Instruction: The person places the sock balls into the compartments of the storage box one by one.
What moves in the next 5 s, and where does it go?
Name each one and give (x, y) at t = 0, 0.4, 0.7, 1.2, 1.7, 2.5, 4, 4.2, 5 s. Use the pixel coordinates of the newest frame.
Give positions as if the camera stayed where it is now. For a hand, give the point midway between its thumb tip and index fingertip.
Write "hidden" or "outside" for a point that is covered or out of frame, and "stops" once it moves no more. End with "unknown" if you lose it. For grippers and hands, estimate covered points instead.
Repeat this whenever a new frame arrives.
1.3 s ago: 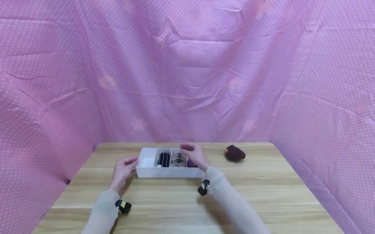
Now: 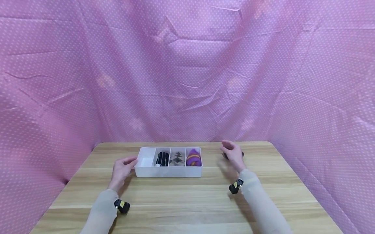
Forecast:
dark brown sock ball: (233, 153) (233, 153) (233, 152) (232, 152) (231, 153) (229, 153) (203, 144) (199, 144) (185, 144)
right hand: (218, 144) (229, 142) (231, 143) (227, 149) (227, 151) (226, 150) (203, 141) (198, 141) (184, 142)

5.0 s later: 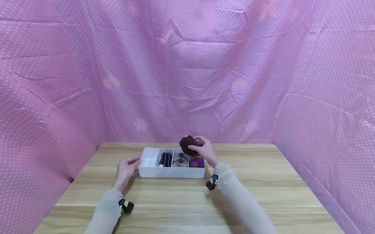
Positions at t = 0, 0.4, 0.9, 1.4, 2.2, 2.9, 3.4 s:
dark brown sock ball: (189, 146) (182, 146) (166, 149) (155, 150) (151, 158) (150, 163) (150, 161)
right hand: (188, 143) (182, 144) (165, 146) (155, 147) (148, 154) (146, 162) (148, 161)

